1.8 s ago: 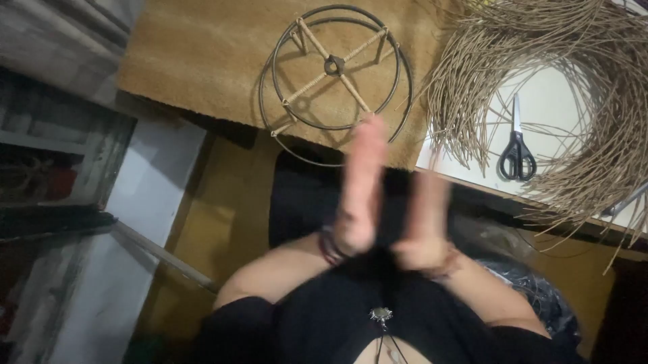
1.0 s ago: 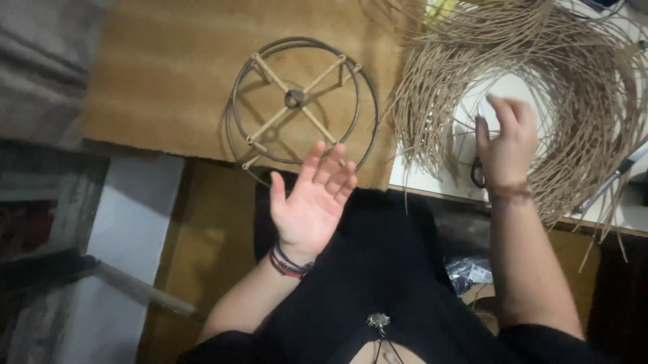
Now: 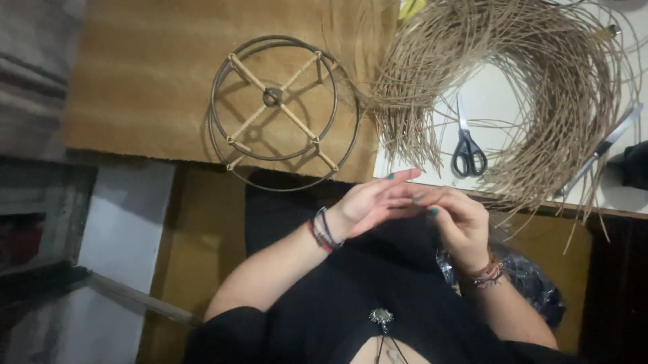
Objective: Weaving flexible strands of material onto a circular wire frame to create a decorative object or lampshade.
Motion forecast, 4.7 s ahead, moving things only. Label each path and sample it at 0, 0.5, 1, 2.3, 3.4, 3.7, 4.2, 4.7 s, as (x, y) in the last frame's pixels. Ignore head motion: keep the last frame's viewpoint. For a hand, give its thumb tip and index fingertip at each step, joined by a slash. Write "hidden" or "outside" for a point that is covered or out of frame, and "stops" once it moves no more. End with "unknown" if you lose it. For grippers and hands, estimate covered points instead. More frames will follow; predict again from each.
thin tan weaving strand: (435, 202) (462, 208) (440, 202) (361, 290) (363, 230) (357, 232) (350, 233) (328, 229)
left hand: (395, 179)/(420, 172) (417, 87)/(425, 87) (424, 163)/(432, 158) (350, 201)/(359, 192) (219, 174)/(228, 165) (305, 232)/(249, 244) (331, 236)/(326, 240) (305, 237)/(307, 244)
right hand: (428, 204)/(424, 209) (478, 223)/(465, 223) (456, 200)/(444, 197) (361, 212)/(354, 207) (373, 226)/(369, 236) (358, 232)/(361, 244) (352, 235)/(359, 245) (334, 232)/(338, 237)

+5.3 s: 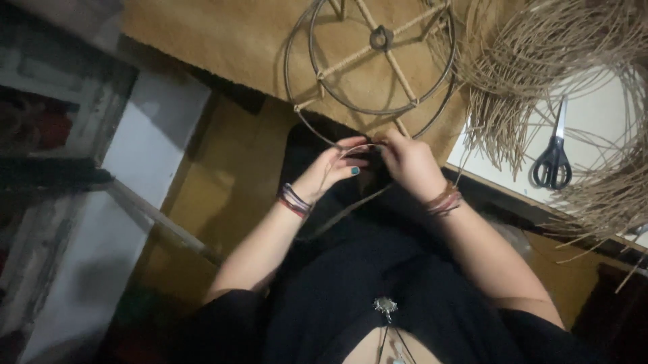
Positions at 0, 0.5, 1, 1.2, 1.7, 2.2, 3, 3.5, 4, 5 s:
thin tan weaving strand: (379, 146) (390, 146) (392, 156) (386, 155) (378, 153) (380, 151) (372, 141) (372, 149) (368, 146) (292, 110)
left hand: (359, 171)/(363, 137) (355, 175)/(365, 181) (392, 141)/(395, 140) (381, 136)/(389, 131) (376, 181)/(380, 172) (386, 181)/(389, 166) (356, 110)/(363, 116) (371, 180)/(373, 179) (368, 149)/(382, 152) (293, 113)/(302, 109)
right hand: (381, 150)/(380, 143) (388, 176)/(381, 168) (392, 164)/(396, 151) (392, 168)/(389, 162) (380, 171)/(373, 175) (382, 169)/(374, 172) (386, 171)/(384, 171) (375, 175)/(363, 170) (385, 171)/(388, 167) (385, 146)/(388, 141)

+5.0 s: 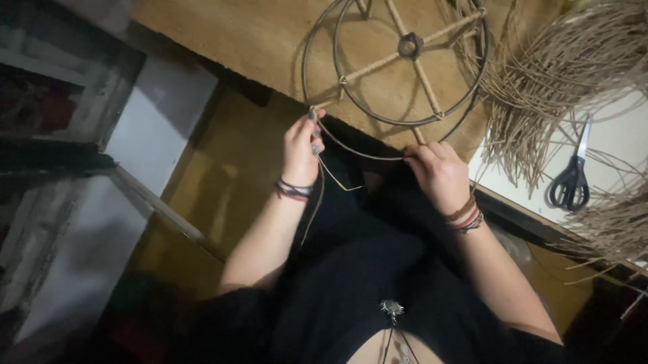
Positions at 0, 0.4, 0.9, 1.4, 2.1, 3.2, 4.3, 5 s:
thin tan weaving strand: hidden hidden (605, 126) (619, 137) (501, 251) (437, 261) (462, 223) (410, 175)
left hand: (314, 116)/(323, 113) (302, 114)/(301, 110) (447, 180)/(451, 178) (500, 193)/(516, 196) (489, 189)/(498, 203) (420, 151)/(438, 131) (310, 81)/(324, 72) (370, 181)/(381, 176)
right hand: (407, 159)/(411, 155) (410, 159)/(411, 156) (583, 137)/(594, 125) (616, 152)/(612, 151) (595, 232)/(582, 233) (470, 212)/(462, 208) (459, 222)/(454, 224) (421, 182)/(407, 178)

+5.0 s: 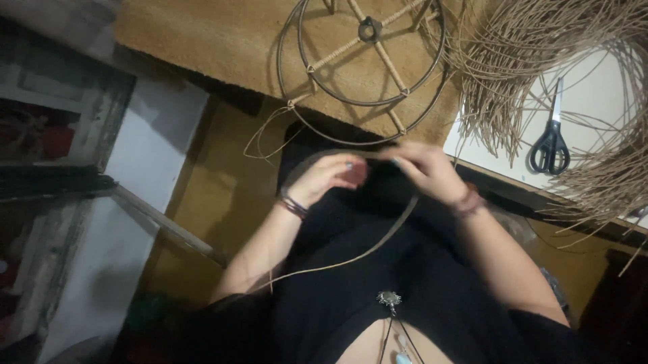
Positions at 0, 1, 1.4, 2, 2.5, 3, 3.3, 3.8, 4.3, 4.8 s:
thin tan weaving strand: (385, 155) (390, 151) (379, 147) (379, 149) (371, 139) (369, 143) (369, 144) (369, 143) (365, 144) (290, 109)
left hand: (351, 167)/(361, 160) (389, 135)/(393, 131) (372, 156)/(375, 134) (376, 146)/(383, 143) (356, 106)/(362, 102) (365, 171)/(368, 169) (351, 174)/(364, 147) (366, 149)/(379, 152) (365, 152)/(373, 146) (282, 110)/(289, 111)
right hand: (392, 158)/(380, 156) (388, 164)/(392, 163) (386, 163)/(380, 167) (388, 157)/(383, 154) (386, 168)/(385, 167) (372, 169)/(359, 158) (369, 167)/(366, 172) (386, 152)/(394, 151) (382, 140)/(389, 135) (382, 140)/(386, 136)

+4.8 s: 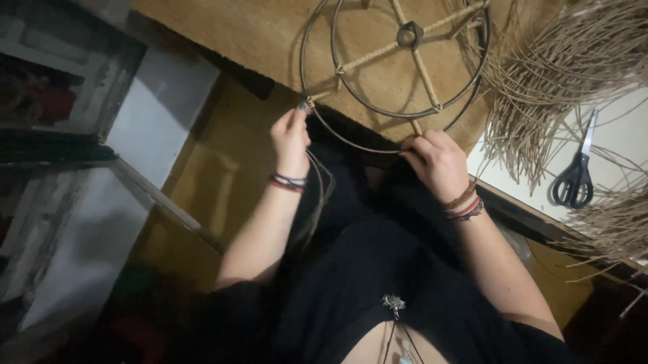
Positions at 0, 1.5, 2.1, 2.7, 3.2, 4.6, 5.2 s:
thin tan weaving strand: hidden (548, 257) (496, 233) (484, 226) (443, 223) (414, 155) (413, 165)
left hand: (302, 108)/(309, 110) (480, 127)/(498, 127) (478, 164)/(497, 159) (461, 170)/(475, 182) (360, 101)/(371, 98) (364, 196)/(373, 191) (414, 149)/(417, 149)
right hand: (403, 154)/(409, 150) (604, 254)/(595, 245) (494, 224)/(489, 219) (484, 221)/(471, 219) (438, 219)/(435, 220) (415, 187)/(407, 173) (415, 175)/(417, 164)

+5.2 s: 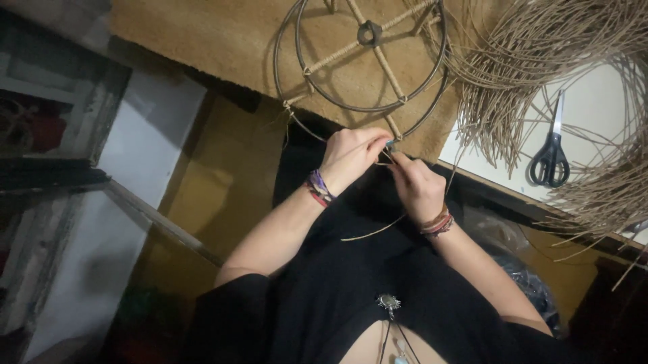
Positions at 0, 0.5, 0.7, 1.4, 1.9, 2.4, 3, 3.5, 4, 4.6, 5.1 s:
circular wire lampshade frame: (370, 37) (370, 37) (370, 37) (370, 37) (370, 37) (368, 29) (371, 16) (369, 24) stops
thin tan weaving strand: (388, 155) (374, 156) (370, 154) (365, 144) (362, 147) (359, 146) (365, 139) (361, 142) (360, 141) (360, 143) (292, 112)
left hand: (387, 139)/(390, 139) (330, 188)/(334, 161) (375, 185)/(380, 167) (346, 102)/(353, 103) (358, 194)/(364, 193) (356, 147)/(370, 147) (360, 165)/(365, 166) (356, 149)/(357, 155) (356, 144)/(358, 149) (354, 151)/(358, 148) (300, 122)/(306, 119)
right hand: (391, 164)/(391, 153) (383, 169)/(376, 172) (380, 168)/(372, 170) (379, 171)/(376, 169) (371, 178)/(355, 167) (374, 155)/(371, 143) (375, 136)/(378, 130) (374, 139)/(377, 134) stops

